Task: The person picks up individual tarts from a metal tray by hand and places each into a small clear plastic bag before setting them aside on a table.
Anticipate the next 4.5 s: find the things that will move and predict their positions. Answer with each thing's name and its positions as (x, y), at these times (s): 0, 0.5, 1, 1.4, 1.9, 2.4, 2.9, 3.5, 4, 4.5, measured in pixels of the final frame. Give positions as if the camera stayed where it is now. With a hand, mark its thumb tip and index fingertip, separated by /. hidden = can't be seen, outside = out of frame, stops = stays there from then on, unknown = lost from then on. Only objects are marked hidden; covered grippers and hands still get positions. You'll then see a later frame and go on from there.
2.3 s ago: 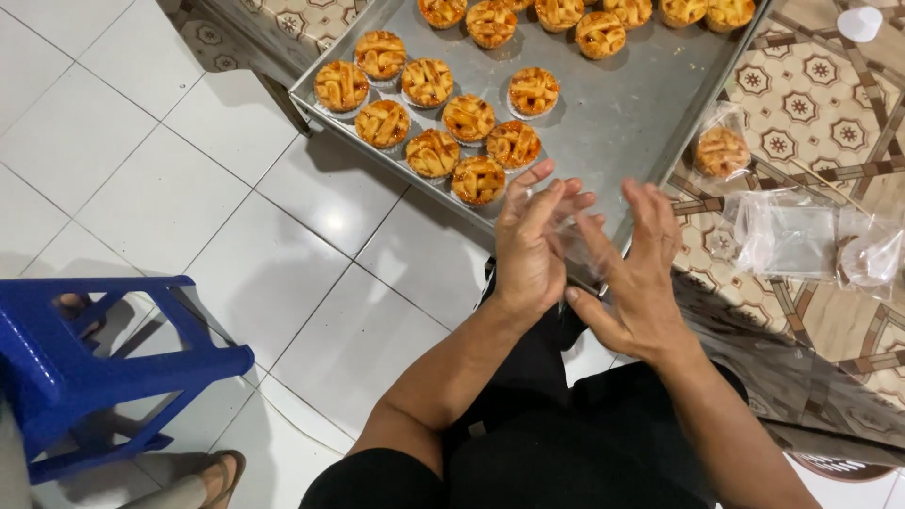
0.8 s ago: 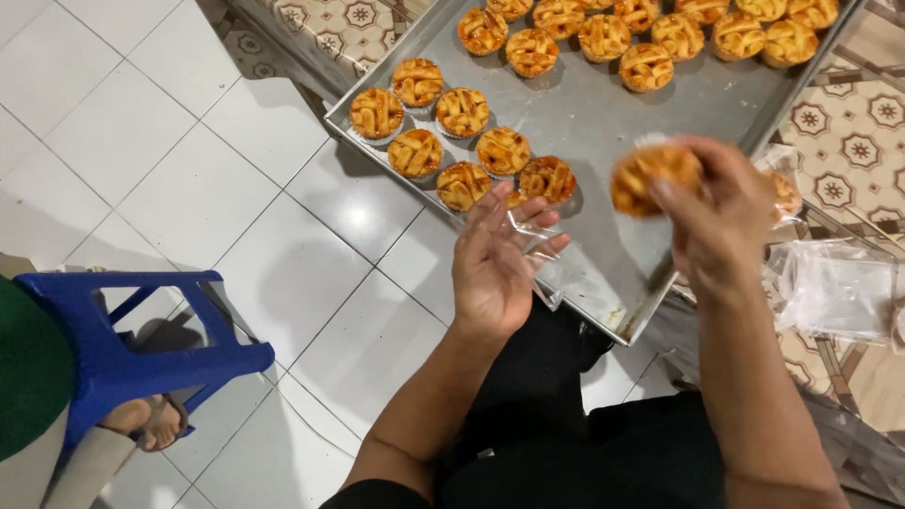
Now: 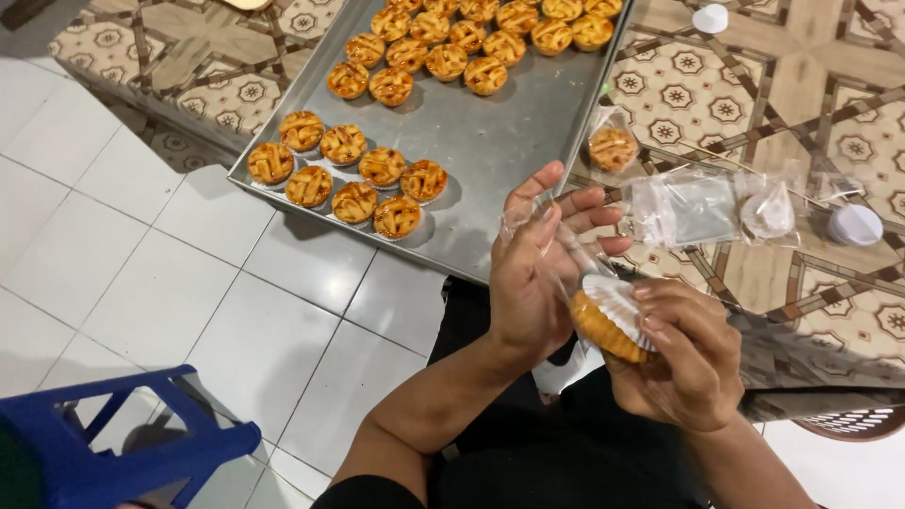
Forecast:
lattice tart in paper liner: (612, 320) (637, 335) (634, 316) (633, 304) (631, 288) (624, 283) (618, 276) (619, 278) (678, 278) (688, 394)
small clear plastic bag: (561, 262) (596, 277) (595, 263) (595, 259) (606, 257) (598, 255) (597, 251) (596, 252) (662, 266) (668, 404)
left hand: (552, 209)/(557, 172) (592, 248)/(609, 181) (631, 269)/(587, 176) (625, 265)/(574, 168) (645, 309)/(596, 161) (618, 268)/(630, 186) (623, 272)/(626, 185) (587, 249)/(631, 190) (592, 226)/(670, 217) (683, 354)/(687, 335)
right hand: (603, 339)/(652, 327) (632, 364)/(669, 359) (629, 330)/(642, 324) (652, 333)/(661, 318) (648, 334)/(659, 324) (631, 327)/(627, 314) (619, 322)/(628, 305) (618, 316)/(634, 296) (671, 302)/(724, 273) (699, 391)/(696, 393)

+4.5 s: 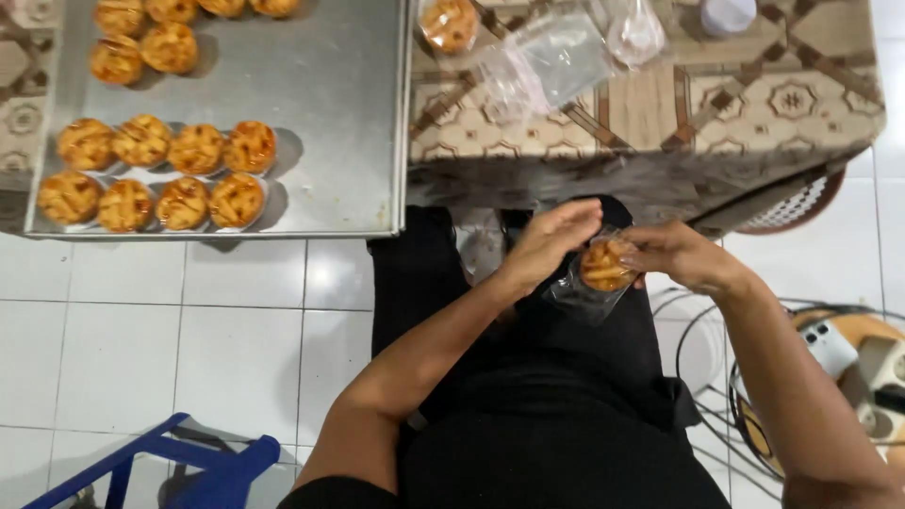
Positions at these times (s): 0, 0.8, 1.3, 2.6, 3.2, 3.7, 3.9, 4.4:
lattice tart in paper liner: (607, 264) (611, 279) (611, 293) (609, 288) (577, 305) (585, 297) (599, 193) hidden
small clear plastic bag: (594, 280) (610, 296) (611, 299) (616, 283) (576, 314) (597, 291) (615, 180) outside
left hand: (592, 225)/(594, 203) (608, 259)/(605, 253) (599, 256)/(600, 257) (614, 290)/(610, 265) (590, 295)/(580, 290) (592, 288)/(581, 283) (607, 191)/(595, 177) outside
right hand: (619, 256)/(617, 259) (629, 260)/(629, 258) (631, 261)/(625, 264) (719, 248)/(704, 237) (598, 268)/(561, 225) (680, 201)/(703, 167) (713, 112)/(738, 76) (693, 67)/(720, 44)

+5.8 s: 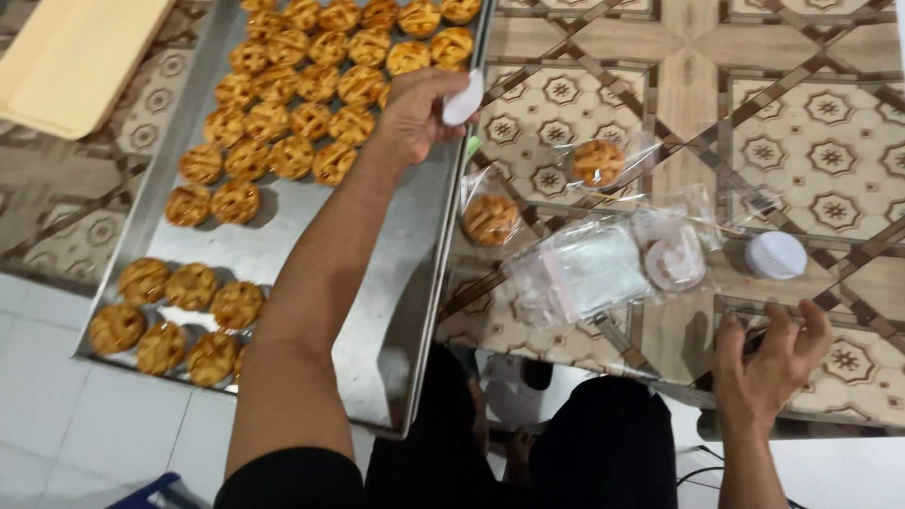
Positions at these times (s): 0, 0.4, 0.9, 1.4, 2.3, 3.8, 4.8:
white paper liner: (462, 99) (412, 174) (399, 176) (389, 190) stops
small clear plastic bag: hidden hidden hidden hidden hidden (576, 311) (516, 361)
pack of clear plastic bags: (583, 274) (583, 274) (583, 274) (583, 274) (587, 309) (595, 311) (585, 329)
left hand: (469, 82)/(466, 83) (419, 159)/(398, 164) (409, 189)/(394, 163) (535, 410)/(532, 381) (568, 327)/(570, 322) (560, 311)/(572, 298) (507, 377)/(505, 377)
right hand: (734, 321)/(759, 312) (737, 317)/(757, 313) (748, 319)/(758, 317) (554, 298)/(586, 275) (628, 291)/(611, 287) (634, 284)/(615, 283) (607, 303)/(605, 278)

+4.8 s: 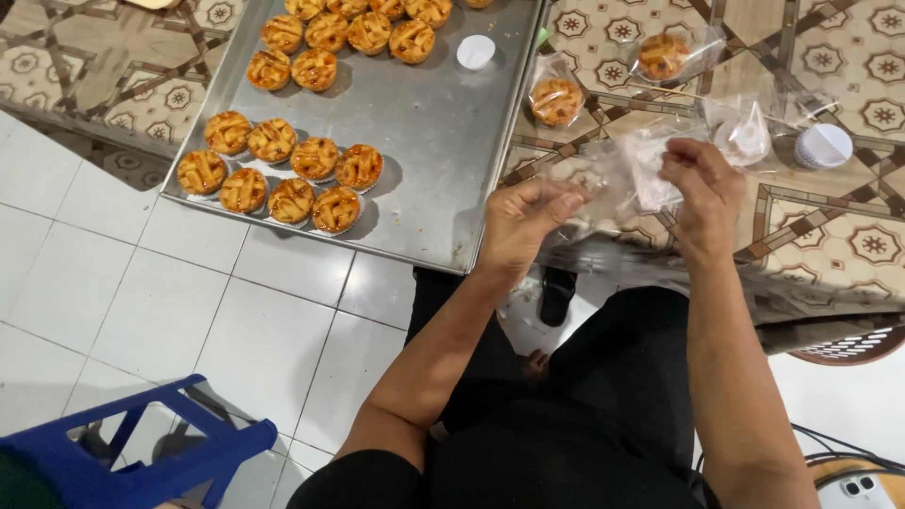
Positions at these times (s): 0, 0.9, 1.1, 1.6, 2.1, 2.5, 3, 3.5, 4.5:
small clear plastic bag: (594, 184) (635, 200) (641, 205) (634, 238) (637, 270) (622, 286) (593, 281) (582, 285) (484, 260)
left hand: (583, 200)/(580, 200) (600, 239)/(596, 236) (600, 246)/(589, 240) (608, 253)/(608, 246) (602, 271)/(589, 273) (615, 286)/(579, 291) (591, 389)/(589, 323) (556, 264)/(545, 287) (447, 231)/(468, 225)
right hand: (669, 163)/(668, 143) (654, 237)/(658, 209) (647, 243)/(648, 222) (640, 267)/(639, 236) (660, 299)/(693, 292) (652, 302)/(651, 297) (663, 295)/(652, 281) (645, 300)/(681, 317) (513, 283)/(496, 243)

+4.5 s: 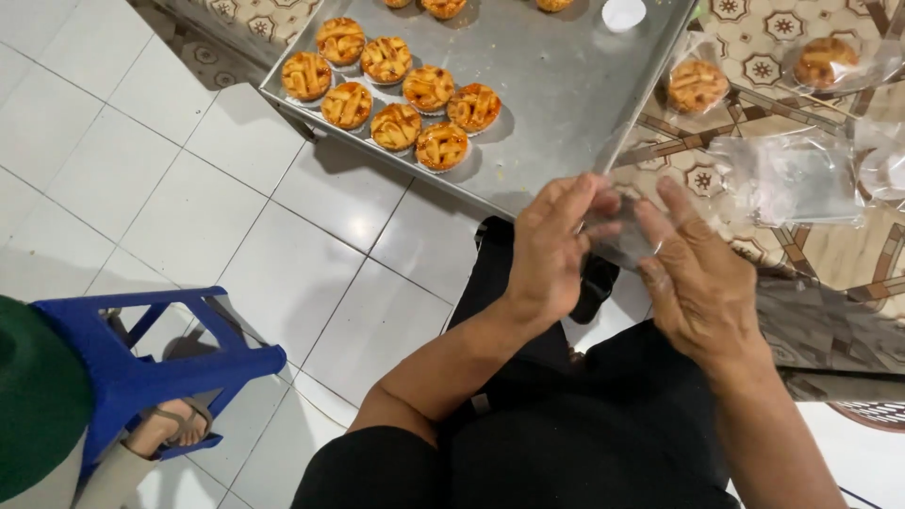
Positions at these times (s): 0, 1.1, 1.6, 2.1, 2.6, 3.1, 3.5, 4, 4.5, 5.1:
small clear plastic bag: (619, 226) (563, 226) (526, 214) (433, 216) (420, 214) (432, 198) (503, 186) (674, 234) (762, 251) (764, 228)
lattice tart in paper liner: (472, 107) (472, 107) (472, 107) (472, 107) (481, 112) (500, 105) (633, 214) (815, 325) (798, 351) (820, 308)
left hand: (592, 186)/(605, 187) (581, 203)/(553, 140) (509, 178)/(509, 149) (381, 177)/(399, 151) (364, 176)/(386, 154) (379, 164)/(405, 145) (445, 141)/(485, 117) (630, 188)/(672, 129) (706, 198)/(762, 135) (780, 224)/(795, 128)
right hand: (644, 257)/(645, 209) (560, 277)/(548, 242) (522, 269)/(499, 210) (526, 110)/(517, 98) (479, 118)/(489, 106) (497, 103)/(510, 90) (633, 234)/(674, 180) (798, 352)/outside (790, 391)/(884, 378) (800, 341)/(887, 344)

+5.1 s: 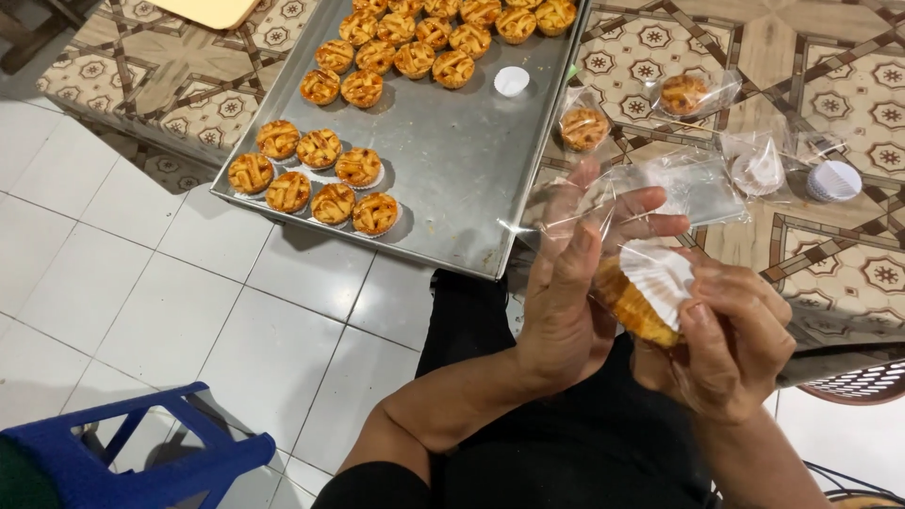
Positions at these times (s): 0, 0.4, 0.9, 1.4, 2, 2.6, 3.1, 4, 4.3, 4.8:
small clear plastic bag: (591, 238) (608, 235) (658, 308) (666, 387) (660, 398) (662, 407) (658, 407) (669, 400) (671, 404) (683, 403)
lattice tart in paper liner: (646, 293) (658, 300) (727, 323) (705, 372) (707, 368) (705, 370) (705, 370) (706, 359) stops
left hand: (585, 233)/(601, 159) (626, 240)/(620, 164) (619, 301)/(600, 247) (695, 360)/(704, 348) (690, 382)/(693, 378) (685, 401)/(691, 393) (675, 399)/(686, 396) (700, 388)/(686, 375) (692, 389)/(684, 381) (704, 386)/(691, 378)
right hand: (649, 324)/(692, 312) (661, 320)/(701, 305) (727, 344)/(756, 310) (711, 373)/(706, 358) (688, 380)/(692, 364) (690, 379)/(689, 366) (691, 379)/(688, 367) (703, 380)/(704, 370) (700, 378)/(703, 373) (726, 370)/(718, 359)

